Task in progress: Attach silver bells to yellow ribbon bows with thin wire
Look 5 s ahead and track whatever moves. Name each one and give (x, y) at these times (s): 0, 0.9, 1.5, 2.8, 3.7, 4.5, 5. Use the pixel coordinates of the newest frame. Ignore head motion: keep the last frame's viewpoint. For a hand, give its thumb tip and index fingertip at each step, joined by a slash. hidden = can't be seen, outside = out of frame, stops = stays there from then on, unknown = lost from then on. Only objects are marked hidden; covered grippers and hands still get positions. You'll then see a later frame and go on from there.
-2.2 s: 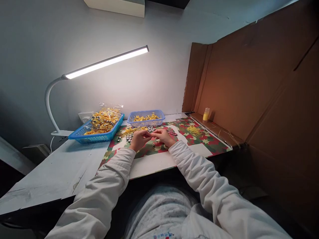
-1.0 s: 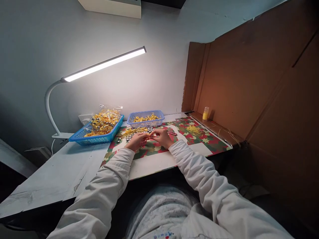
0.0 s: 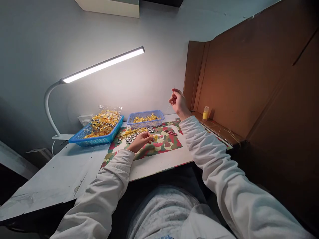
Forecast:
yellow ribbon bow: (154, 138) (149, 135) (150, 131) (158, 149) hidden hidden hidden
left hand: (155, 138)/(151, 139) (152, 134)/(148, 136) (151, 133)/(147, 133) (154, 150)/(154, 154) (154, 147)/(155, 153) (155, 149)/(156, 152) (158, 150)/(159, 154)
right hand: (173, 89)/(173, 91) (149, 136)/(152, 136) (151, 134)/(155, 132) (153, 123)/(157, 126) (154, 126)/(155, 128) (150, 126)/(151, 128) (147, 125)/(151, 126)

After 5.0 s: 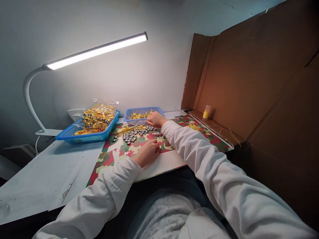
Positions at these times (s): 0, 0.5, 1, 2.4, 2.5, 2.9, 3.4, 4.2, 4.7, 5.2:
small silver bell: hidden hidden hidden hidden hidden hidden (136, 127) (145, 129) (152, 131) (154, 130)
left hand: (158, 149)/(159, 154) (158, 151)/(160, 153) (156, 143)/(156, 143) (130, 134)/(129, 134) (128, 133)/(128, 132) (126, 130)/(128, 129) (136, 126)/(137, 126) (152, 135)/(146, 132) (153, 130)/(152, 134) (156, 131)/(153, 132)
right hand: (146, 122)/(150, 123) (145, 114)/(149, 114) (156, 114)/(155, 113) (160, 133)/(160, 134) (160, 133)/(160, 134) (160, 133)/(160, 135) (152, 133)/(151, 128) (160, 127)/(159, 129) (158, 126)/(158, 128) (155, 128)/(157, 128)

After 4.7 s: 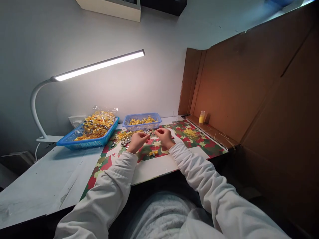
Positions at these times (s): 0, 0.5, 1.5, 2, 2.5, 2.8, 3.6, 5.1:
left hand: (151, 135)/(150, 139) (153, 136)/(151, 137) (151, 136)/(150, 138) (152, 137)/(150, 138) (153, 135)/(151, 138) (154, 135)/(152, 137) (153, 135)/(151, 137) (154, 153)/(151, 151)
right hand: (155, 131)/(155, 133) (152, 133)/(155, 133) (153, 134)/(155, 134) (153, 133)/(155, 134) (153, 133)/(154, 135) (153, 133)/(154, 135) (152, 134)/(153, 135) (155, 142)/(158, 144)

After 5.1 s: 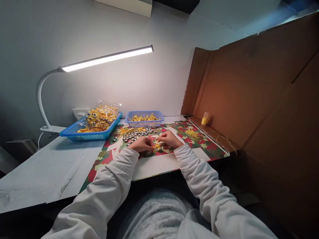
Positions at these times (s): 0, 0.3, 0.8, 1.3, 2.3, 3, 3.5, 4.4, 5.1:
yellow ribbon bow: (157, 145) (155, 142) (155, 139) (155, 138) (153, 141) (155, 139) (150, 130) (156, 140) (153, 151)
thin needle-like wire: hidden hidden hidden hidden (161, 125) (172, 100) (174, 117) hidden (158, 155)
small silver bell: hidden hidden hidden hidden hidden hidden hidden (156, 146) (153, 156)
left hand: (155, 150)/(152, 149) (156, 145)/(153, 143) (158, 141)/(155, 142) (157, 140)/(153, 142) (154, 141)/(151, 144) (155, 142)/(152, 144) (150, 130)/(146, 133) (156, 142)/(153, 143) (152, 152)/(148, 156)
right hand: (157, 140)/(159, 143) (157, 142)/(159, 143) (157, 139)/(158, 141) (158, 137)/(159, 141) (159, 126)/(159, 128) (170, 103)/(172, 108) (178, 126)/(179, 131) (155, 136)/(155, 138) (161, 158)/(160, 160)

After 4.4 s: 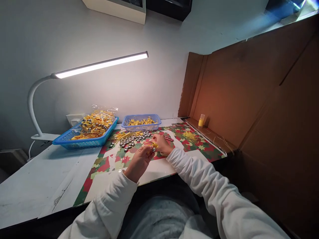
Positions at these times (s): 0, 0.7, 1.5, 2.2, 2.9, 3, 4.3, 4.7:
yellow ribbon bow: (154, 145) (151, 156) (152, 159) (153, 160) (155, 161) stops
small silver bell: (154, 150) (151, 161) (153, 166) (153, 166) (154, 168) (154, 169) (157, 171) (157, 169)
left hand: (154, 146)/(151, 148) (150, 157)/(147, 161) (152, 160)/(149, 164) (152, 161)/(149, 166) (154, 162)/(149, 167) (154, 163)/(150, 167) (155, 165)/(153, 168) (155, 166)/(154, 167)
right hand: (153, 140)/(153, 142) (159, 162)/(159, 165) (161, 166)/(161, 170) (162, 167)/(162, 171) (163, 167)/(163, 172) (163, 167)/(163, 172) (161, 168)/(163, 172) (159, 166)/(161, 169)

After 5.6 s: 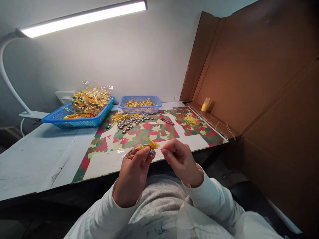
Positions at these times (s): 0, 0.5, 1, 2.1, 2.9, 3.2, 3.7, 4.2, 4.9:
left hand: (149, 147)/(147, 150) (151, 148)/(148, 151) (151, 147)/(149, 149) (152, 148)/(149, 151) (154, 148)/(151, 152) (155, 149)/(151, 152) stops

